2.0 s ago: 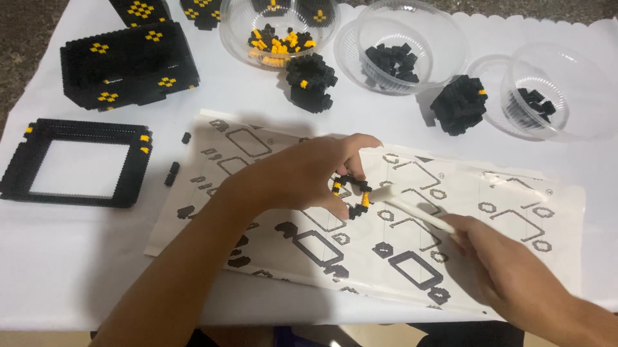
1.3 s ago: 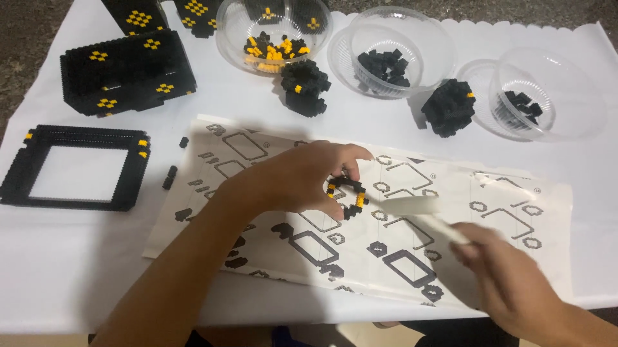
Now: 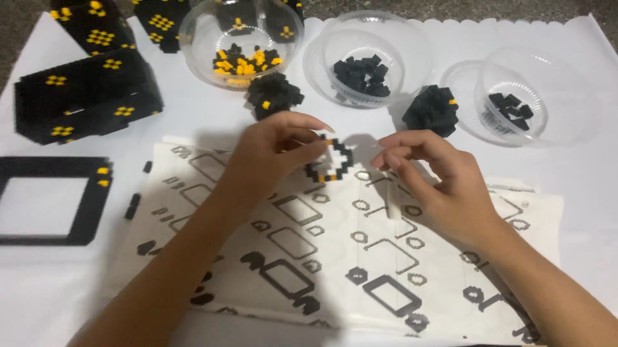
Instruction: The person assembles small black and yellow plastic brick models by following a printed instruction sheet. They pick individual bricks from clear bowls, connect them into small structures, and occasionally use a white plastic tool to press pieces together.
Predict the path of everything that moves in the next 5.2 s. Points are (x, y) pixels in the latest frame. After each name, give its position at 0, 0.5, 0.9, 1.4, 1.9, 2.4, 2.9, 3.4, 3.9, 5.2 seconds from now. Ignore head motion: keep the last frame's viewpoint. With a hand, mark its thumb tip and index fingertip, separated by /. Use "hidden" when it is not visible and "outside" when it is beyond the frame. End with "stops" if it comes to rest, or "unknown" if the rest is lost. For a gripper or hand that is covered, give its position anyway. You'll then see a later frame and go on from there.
black and yellow brick ring: (330, 159) (322, 150) (354, 169) (373, 152) (376, 143) (374, 146) (371, 149) (347, 185) (249, 187) (250, 191)
left hand: (326, 148)/(325, 134) (318, 138)/(318, 123) (342, 170)/(348, 139) (361, 200)/(356, 174) outside outside/(426, 324) outside/(422, 340) (342, 170)/(343, 150) (254, 177)/(260, 174) (251, 139)/(242, 137)
right hand: (394, 158)/(382, 147) (410, 263)/(388, 271) (386, 174)/(375, 156) (400, 158)/(394, 149) (406, 150)/(401, 142) (404, 150)/(398, 146) (403, 153)/(396, 149) (376, 187)/(370, 162) (547, 82)/(552, 84) (490, 111)/(501, 116)

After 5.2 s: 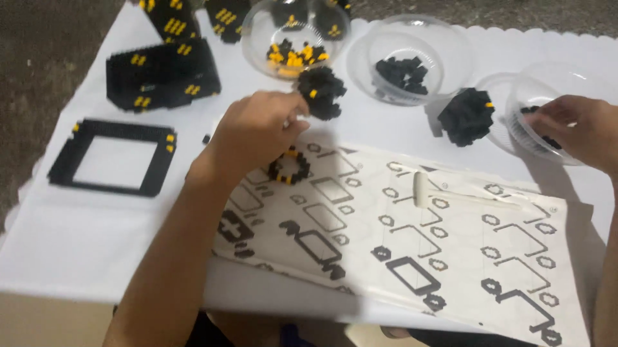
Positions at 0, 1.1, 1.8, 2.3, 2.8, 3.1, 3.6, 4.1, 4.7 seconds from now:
long black brick: hidden (587, 79) (554, 76) (500, 105) (481, 113) (484, 115) (480, 113) stops
left hand: (302, 120)/(295, 116) (297, 94)/(301, 92) (318, 88)/(323, 79) (327, 94)/(331, 88) (325, 93)/(329, 85) (324, 84)/(325, 84) (289, 46)/(309, 42) (302, 18)/(316, 32) (302, 33)/(312, 28)
right hand: (528, 118)/(539, 124) (593, 78)/(577, 69) (551, 83)/(545, 65) (504, 109)/(498, 92) (491, 119)/(490, 105) (487, 123)/(495, 106) (486, 119)/(489, 103) (488, 119)/(487, 104) (481, 121)/(485, 103)

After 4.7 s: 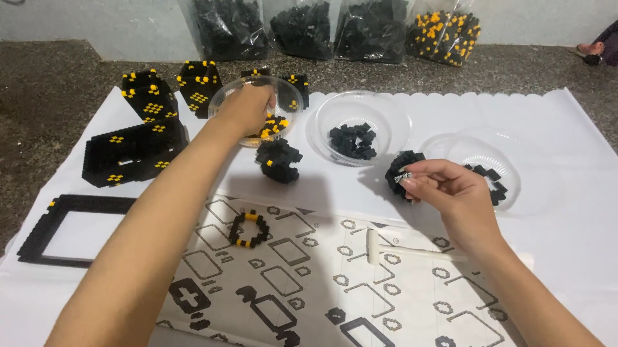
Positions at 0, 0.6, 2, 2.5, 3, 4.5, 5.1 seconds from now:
long black brick: (403, 176) (402, 178) (400, 183) (375, 208) (364, 211) (355, 216) (355, 217)
tiny black brick: hidden hidden hidden (333, 195) hidden (343, 214) (346, 217)
left hand: (260, 112)/(268, 108) (260, 99)/(260, 91) (267, 106)/(274, 102) (335, 208)/(340, 189) (322, 200)/(334, 199) (339, 216)/(343, 206) (340, 219)/(342, 209)
right hand: (407, 187)/(409, 170) (406, 184)/(403, 174) (404, 186)/(399, 179) (381, 215)/(376, 207) (371, 220)/(364, 208) (365, 221)/(361, 211) (365, 223)/(363, 212)

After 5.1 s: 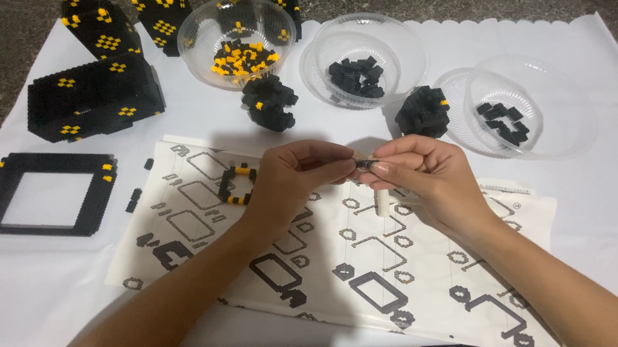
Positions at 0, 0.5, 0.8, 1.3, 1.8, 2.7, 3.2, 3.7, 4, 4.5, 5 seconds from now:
long black brick: (367, 165) (367, 166) (367, 169) (367, 166) (367, 167) (382, 154) (387, 149) (388, 147) (388, 147) (386, 148) (392, 147)
left hand: (350, 167)/(352, 155) (237, 38)/(243, 22) (201, 25)/(226, 31) (215, 43)/(239, 24) (225, 53)/(242, 33) (213, 36)/(225, 49) (227, 32)/(240, 39) (227, 36)/(233, 52) (228, 33)/(230, 54) (222, 46)/(236, 63) (226, 44)/(236, 60)
right hand: (379, 170)/(376, 159) (378, 173)/(371, 159) (380, 173)/(372, 160) (380, 172)/(372, 161) (380, 173)/(372, 162) (394, 156)/(380, 147) (398, 150)/(384, 142) (399, 149)/(385, 139) (399, 148)/(385, 140) (397, 149)/(384, 140) (403, 146)/(385, 138)

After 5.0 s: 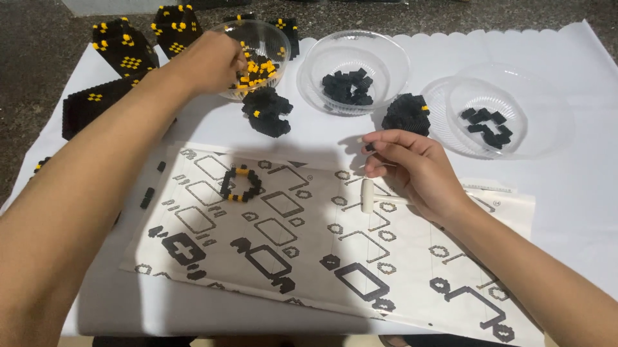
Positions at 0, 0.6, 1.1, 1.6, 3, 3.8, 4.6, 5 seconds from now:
long black brick: (370, 147) (373, 147) hidden hidden (350, 178) (353, 158) (351, 164) (350, 167)
small yellow brick: hidden hidden (376, 140) (362, 101) hidden (328, 152) (342, 166) (340, 166)
left hand: (229, 61)/(237, 75) (256, 50)/(261, 58) (377, 149)/(383, 125) (353, 101)/(354, 88) (327, 157)/(329, 149) (325, 158)/(330, 145) (337, 169)/(336, 159) (335, 170)/(333, 162)
right hand: (380, 146)/(364, 140) (380, 142)/(364, 145) (384, 144)/(386, 164) (386, 145)/(376, 142) (350, 184)/(350, 194) (359, 166)/(351, 152) (360, 171)/(355, 156) (360, 175)/(356, 161)

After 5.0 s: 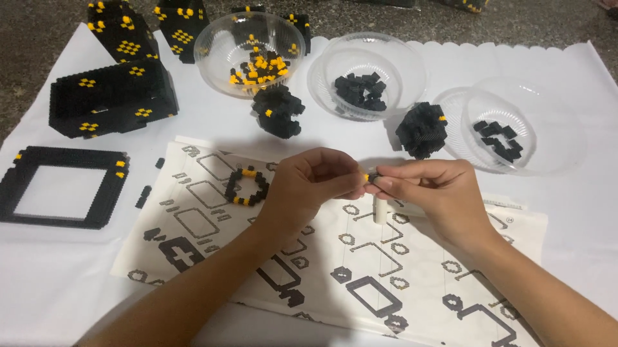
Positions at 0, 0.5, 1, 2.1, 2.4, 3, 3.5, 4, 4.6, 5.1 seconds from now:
white plastic mallet: (382, 209) (382, 209) (382, 209) (382, 209) (382, 209) (382, 209) (382, 209) (382, 209) (399, 210) (360, 231)
long black brick: (373, 177) (372, 180) (371, 184) (370, 186) (369, 184) (371, 186) (371, 187) (373, 188) (395, 164) (387, 169)
small yellow brick: (366, 177) (364, 181) hidden hidden hidden (364, 187) (364, 189) (367, 188) (387, 167) (380, 170)
left hand: (361, 181)/(358, 172) (360, 184)/(358, 176) (360, 188)/(357, 180) (354, 190)/(345, 189) (357, 188)/(342, 185) (359, 190)/(330, 190) (360, 191)/(337, 190) (362, 189)/(348, 182) (421, 242)/(434, 233) (399, 288)/(396, 241)
right hand: (384, 187)/(380, 172) (383, 189)/(376, 175) (380, 194)/(374, 178) (381, 193)/(374, 181) (379, 190)/(374, 180) (384, 194)/(380, 182) (383, 197)/(380, 183) (378, 194)/(371, 182) (403, 165)/(398, 161) (393, 170)/(389, 174)

